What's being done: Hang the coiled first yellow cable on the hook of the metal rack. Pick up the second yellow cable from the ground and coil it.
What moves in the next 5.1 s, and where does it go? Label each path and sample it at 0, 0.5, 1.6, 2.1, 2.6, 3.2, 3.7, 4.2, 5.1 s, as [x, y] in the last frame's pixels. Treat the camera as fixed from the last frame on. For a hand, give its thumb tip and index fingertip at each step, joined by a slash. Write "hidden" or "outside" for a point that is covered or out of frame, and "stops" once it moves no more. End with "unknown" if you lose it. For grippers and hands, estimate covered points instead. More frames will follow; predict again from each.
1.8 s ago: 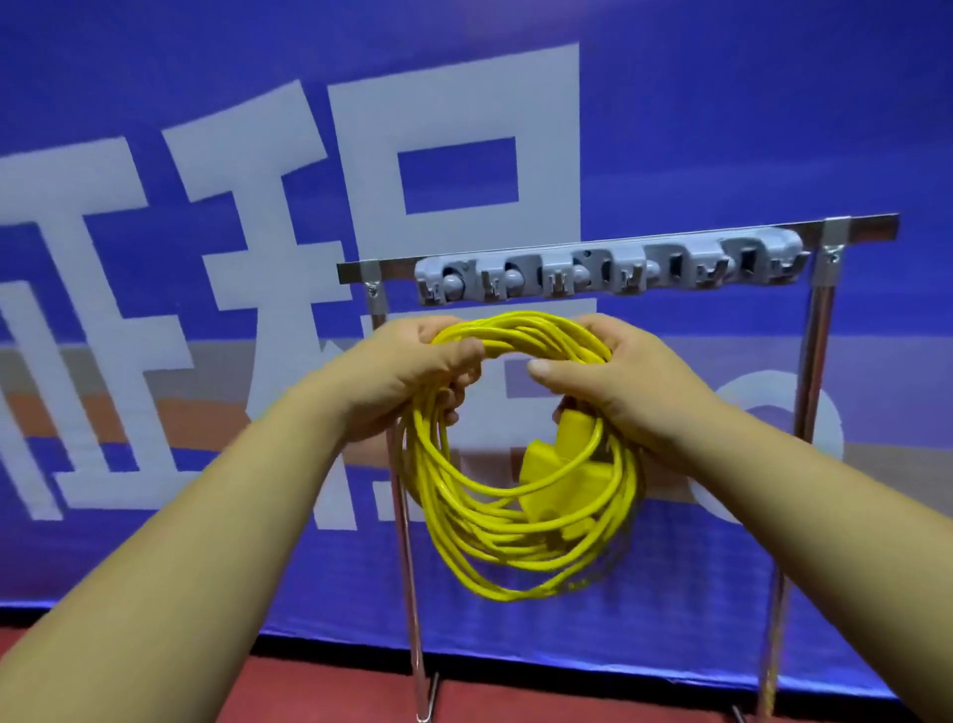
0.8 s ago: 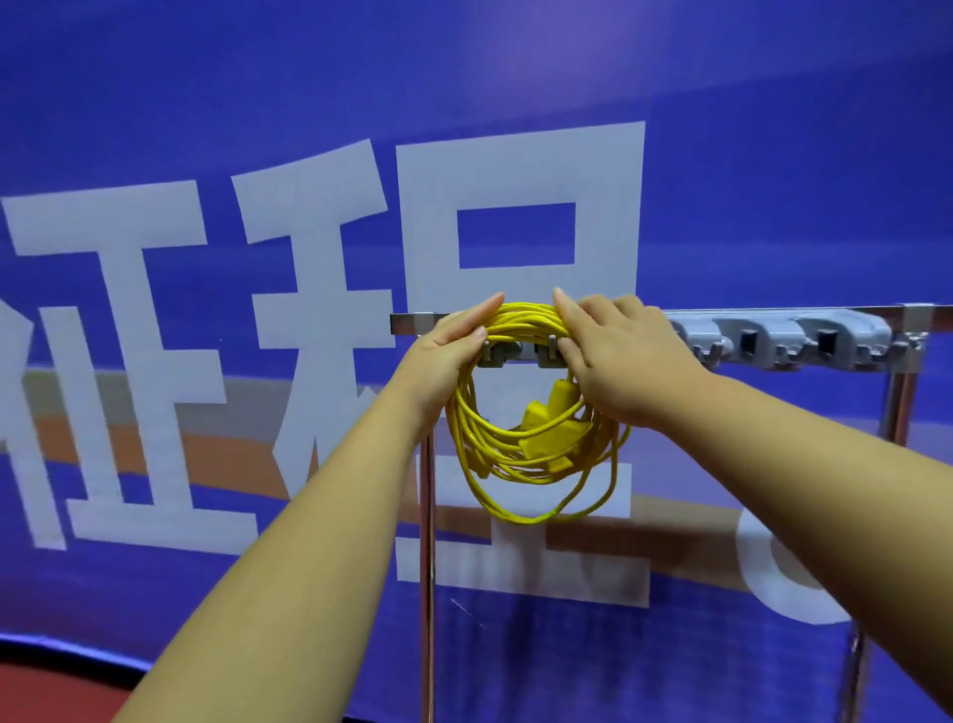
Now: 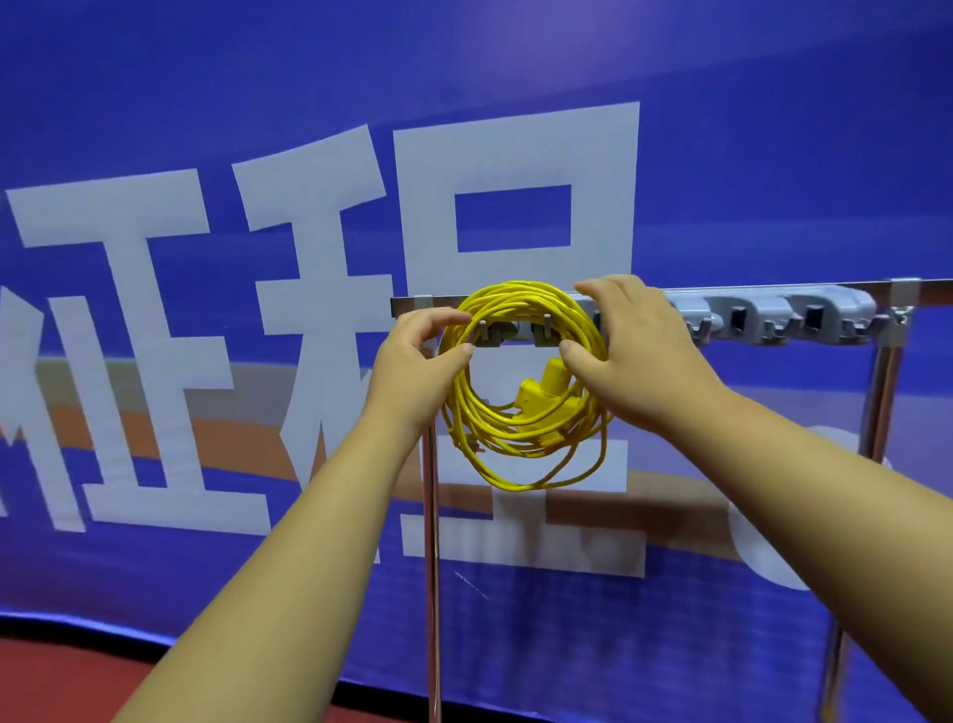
yellow cable with socket block: [526, 385] [518, 433] stops
left hand: [467, 339]/[466, 312] [561, 569]/[569, 560] outside outside outside outside outside [633, 675]/[653, 665] outside
right hand: [564, 343]/[579, 290] [651, 540]/[659, 473] outside outside outside outside outside outside outside

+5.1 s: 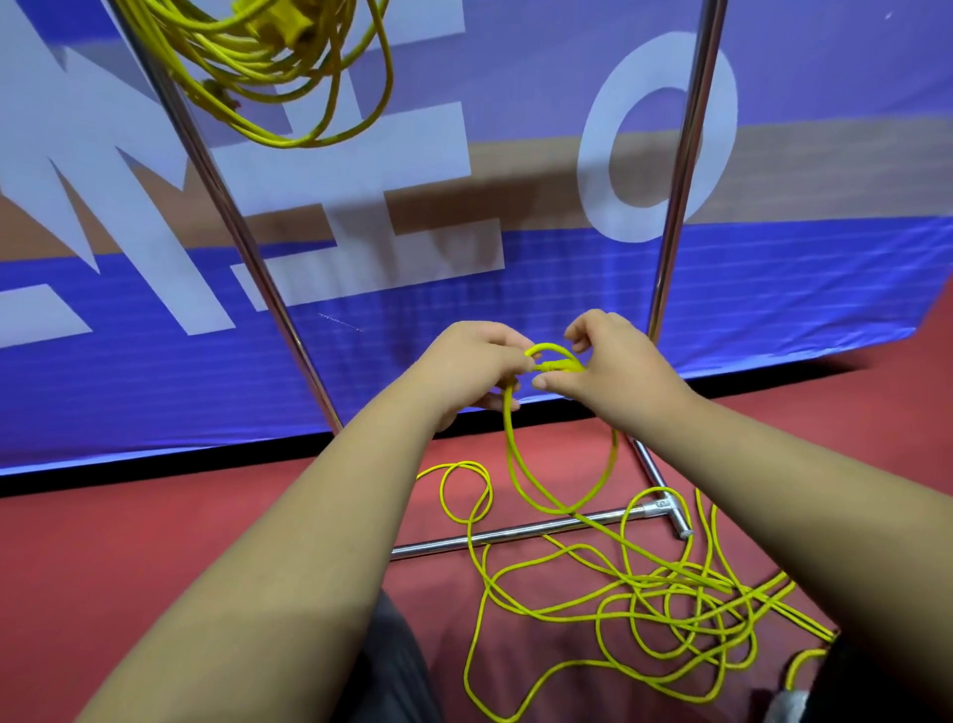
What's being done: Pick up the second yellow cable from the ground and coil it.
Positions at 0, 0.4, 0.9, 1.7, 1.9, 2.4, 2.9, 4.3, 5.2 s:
yellow cable with plug: [637, 574] [640, 573] [647, 565] [662, 570] [664, 569] [675, 561] [678, 561] [655, 561] [649, 563]
left hand: [524, 366]/[533, 364] [546, 404]/[545, 394] [494, 314]/[504, 335] [580, 388]/[580, 369] [539, 411]/[538, 415] [548, 329]/[545, 347] [517, 410]/[527, 410] [512, 325]/[520, 325] [518, 326]/[518, 345]
right hand: [535, 381]/[567, 347] [540, 363]/[569, 368] [628, 393]/[620, 392] [579, 339]/[587, 370] [607, 296]/[607, 329] [614, 331]/[615, 358] [670, 291]/[649, 288] [614, 391]/[614, 390] [562, 329]/[548, 366]

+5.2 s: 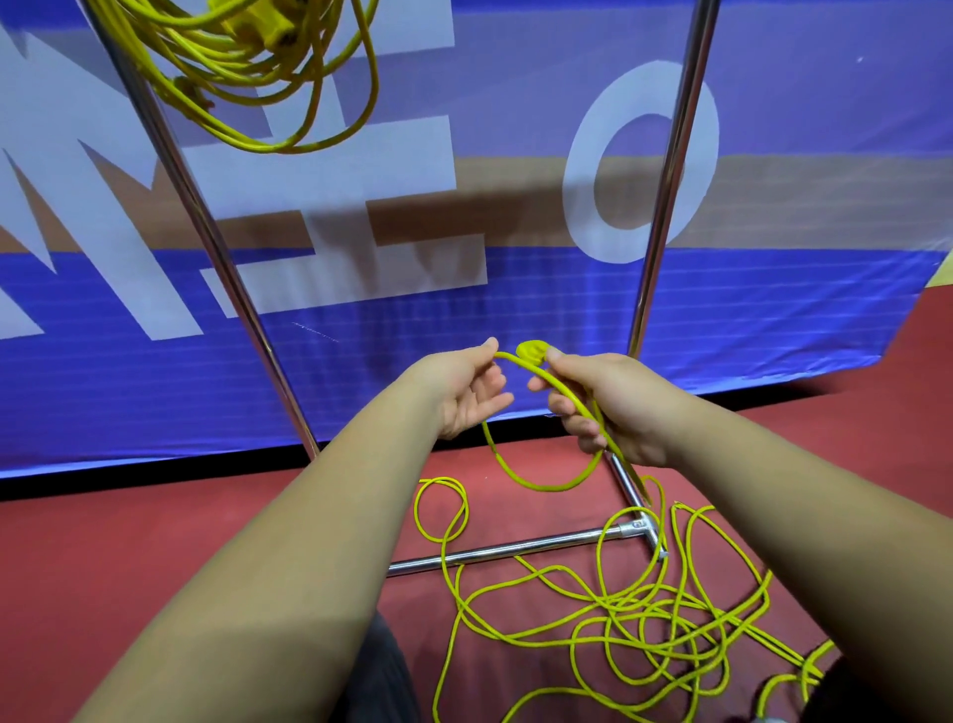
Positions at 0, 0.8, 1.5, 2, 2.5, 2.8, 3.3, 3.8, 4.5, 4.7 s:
yellow cable with plug: [628, 596] [634, 592] [654, 589] [659, 596] [644, 606] [634, 605] [624, 608] [624, 612] stops
left hand: [499, 344]/[499, 365] [522, 360]/[528, 359] [641, 532]/[661, 472] [574, 532]/[583, 523] [519, 419]/[486, 437] [488, 395]/[507, 398] [501, 408]/[514, 394] [528, 392]/[532, 411] [405, 357]/[438, 366] [411, 368]/[439, 374]
right hand: [545, 351]/[530, 388] [556, 343]/[550, 374] [603, 310]/[575, 314] [655, 297]/[626, 301] [617, 319]/[610, 324] [570, 362]/[569, 369] [536, 381]/[551, 383] [588, 338]/[587, 341] [606, 357]/[602, 372] [591, 372]/[592, 392]

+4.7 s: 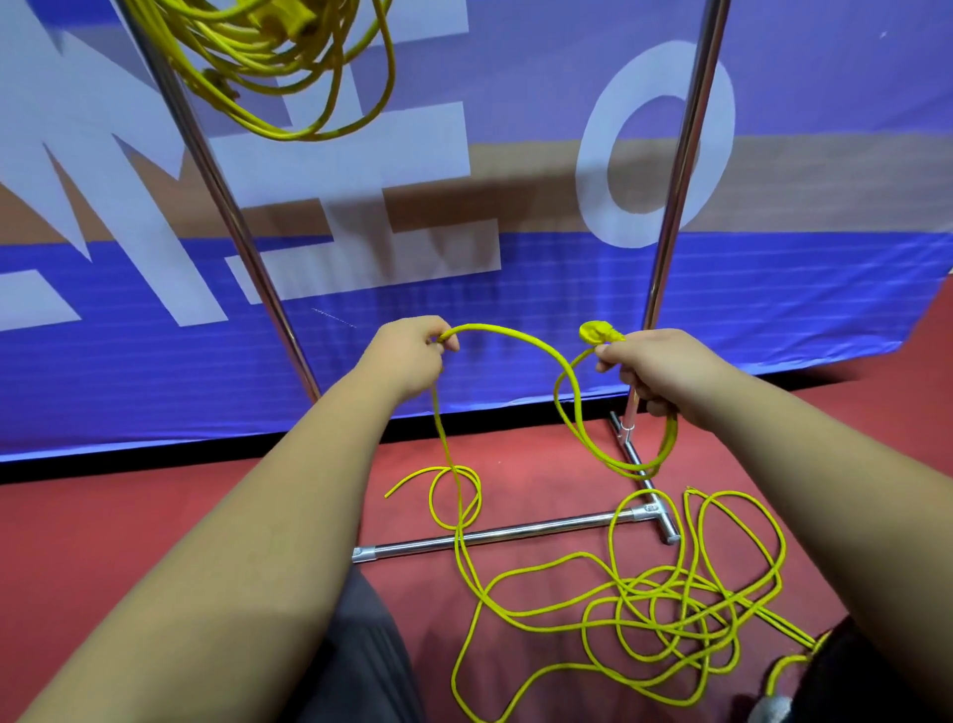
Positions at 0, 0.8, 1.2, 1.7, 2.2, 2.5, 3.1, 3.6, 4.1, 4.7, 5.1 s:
yellow cable with plug: [634, 589] [634, 595] [635, 592] [631, 585] [635, 577] [640, 572] [645, 563] [642, 569] [642, 571] [649, 570] [657, 567]
left hand: [427, 350]/[454, 356] [466, 334]/[488, 300] [497, 337]/[524, 308] [532, 350]/[531, 341] [540, 383]/[525, 345] [542, 372]/[524, 381] [543, 347]/[536, 334] [509, 285]/[507, 309] [512, 338]/[537, 322] [551, 359]/[557, 303] [549, 515]/[564, 463]
right hand: [603, 353]/[603, 372] [610, 359]/[617, 367] [563, 354]/[561, 373] [552, 335]/[546, 369] [576, 324]/[565, 349] [565, 316]/[576, 354] [603, 283]/[604, 326] [587, 302]/[586, 347] [603, 297]/[607, 334] [599, 308]/[593, 337] [642, 261]/[632, 292]

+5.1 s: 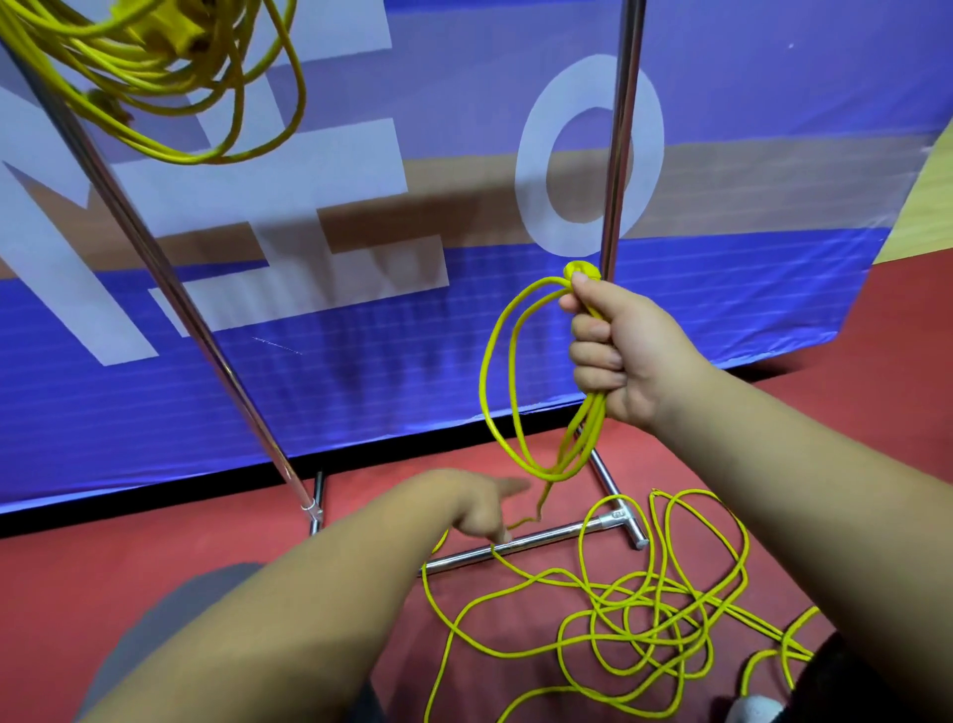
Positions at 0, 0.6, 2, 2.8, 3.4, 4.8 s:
yellow cable with plug: [614, 590] [619, 587] [612, 597] [606, 614] [604, 616] [629, 597]
left hand: [510, 537]/[525, 479] [490, 597]/[506, 598] [486, 345]/[488, 346] [507, 352]/[511, 353] [449, 331]/[457, 346] [547, 554]/[561, 505]
right hand: [577, 273]/[569, 305] [668, 257]/[658, 279] [525, 364]/[528, 379] [524, 340]/[529, 379] [487, 371]/[489, 396] [595, 284]/[584, 302]

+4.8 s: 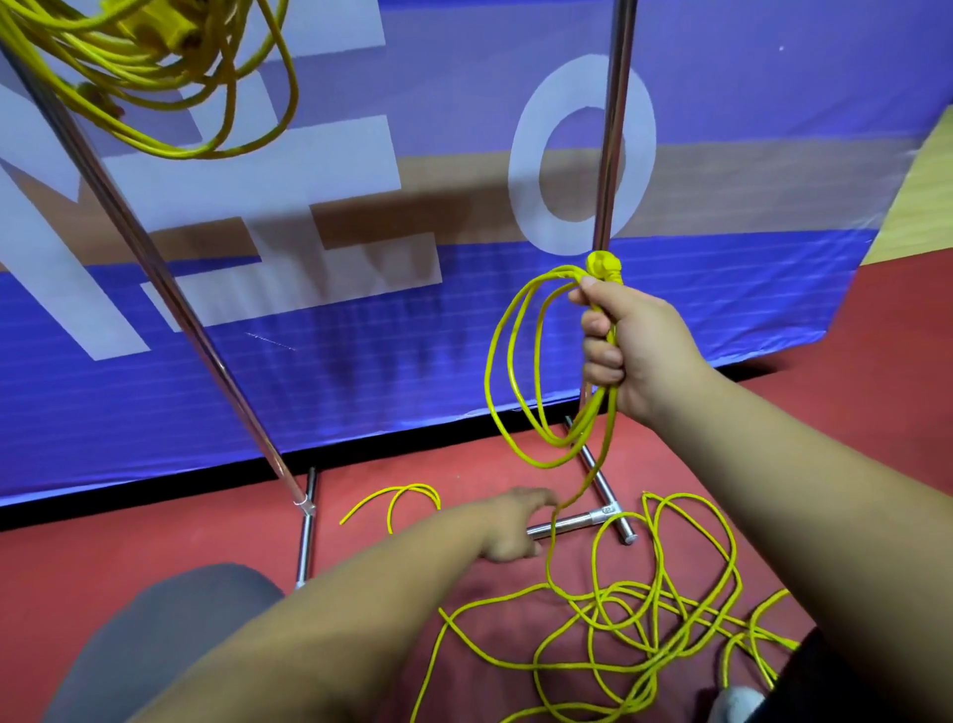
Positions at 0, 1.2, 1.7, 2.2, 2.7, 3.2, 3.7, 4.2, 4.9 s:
yellow cable with plug: [614, 589] [587, 577] [583, 582] [585, 584] [591, 584] [596, 580] [597, 582] stops
left hand: [536, 549]/[551, 501] [437, 325]/[447, 332] [431, 329]/[434, 335] [500, 448]/[502, 445] [546, 468]/[542, 474] [567, 499]/[561, 479] [552, 510]/[554, 523] [482, 428]/[494, 449] [539, 413]/[564, 434]
right hand: [584, 282]/[573, 300] [512, 358]/[530, 371] [501, 360]/[499, 365] [530, 327]/[528, 339] [581, 293]/[584, 306] [591, 292]/[599, 302] [597, 286]/[599, 299] [617, 281]/[603, 303] [594, 289]/[582, 327]

